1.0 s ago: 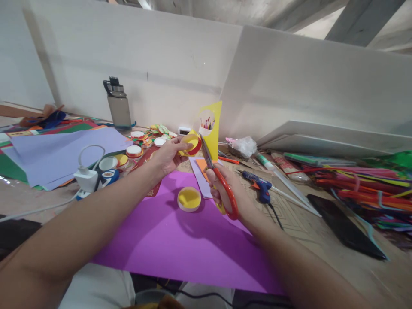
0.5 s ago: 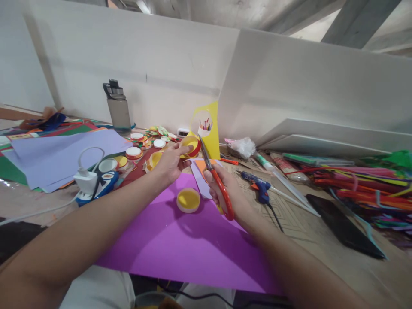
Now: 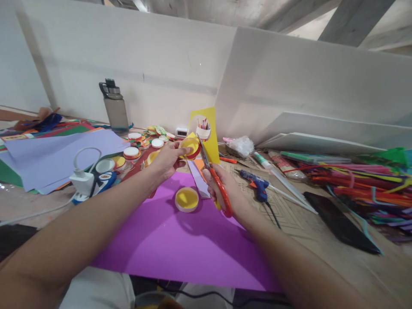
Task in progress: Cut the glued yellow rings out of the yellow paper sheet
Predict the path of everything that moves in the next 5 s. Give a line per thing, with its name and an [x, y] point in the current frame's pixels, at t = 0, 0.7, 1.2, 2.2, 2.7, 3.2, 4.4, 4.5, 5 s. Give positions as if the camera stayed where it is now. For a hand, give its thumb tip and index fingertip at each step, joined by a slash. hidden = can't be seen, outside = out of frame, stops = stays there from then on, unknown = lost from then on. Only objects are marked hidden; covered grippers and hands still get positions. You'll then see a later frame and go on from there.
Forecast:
yellow paper sheet: [207, 134] [214, 136] [206, 136] [211, 132] [207, 133] [216, 136] stops
left hand: [196, 151]/[190, 145] [195, 144]/[191, 141] [189, 144]/[182, 138] [191, 144]/[186, 139] [190, 143]/[183, 137] [194, 145]/[188, 140] [197, 150]/[190, 144] stops
right hand: [198, 172]/[205, 177] [201, 166]/[205, 177] [203, 164]/[202, 177] [201, 175]/[202, 170] [202, 167]/[205, 177] [205, 163]/[207, 174] [200, 167]/[206, 173] stops

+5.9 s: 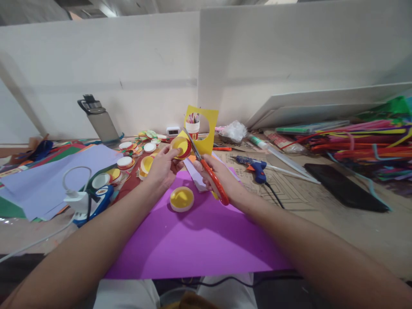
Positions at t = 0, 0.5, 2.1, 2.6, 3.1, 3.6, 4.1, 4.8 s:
yellow paper sheet: [201, 130] [200, 132] [204, 142] [202, 143] [205, 145] [206, 146] [202, 149] [203, 150]

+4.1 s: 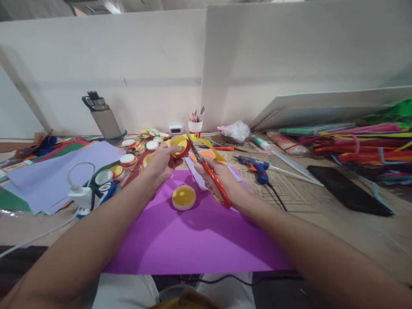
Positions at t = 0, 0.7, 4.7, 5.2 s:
yellow paper sheet: [205, 148] [205, 149] [194, 160] [192, 166]

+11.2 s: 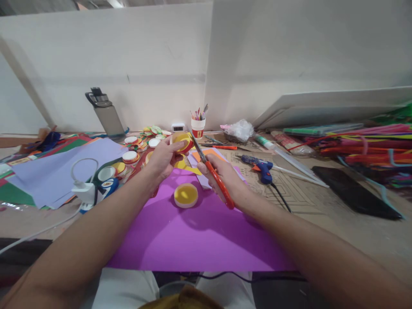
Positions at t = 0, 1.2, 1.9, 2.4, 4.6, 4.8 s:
red and yellow scissors: [210, 168] [209, 168] [209, 168] [209, 170] [209, 181] [209, 181]
yellow paper sheet: [189, 164] [189, 164] [189, 164] [189, 164] [213, 157] [224, 138]
red-rimmed ring with yellow paper base: [182, 142] [180, 141] [181, 142] [181, 144] [183, 187] [183, 188]
left hand: [191, 143]/[185, 139] [190, 142]/[185, 140] [191, 145]/[187, 141] [190, 147]/[186, 142] [192, 184]/[194, 180] [192, 186]/[195, 180]
right hand: [195, 165]/[204, 171] [196, 165]/[204, 171] [195, 166]/[205, 172] [195, 165]/[204, 173] [227, 154]/[223, 156] [235, 138]/[230, 138]

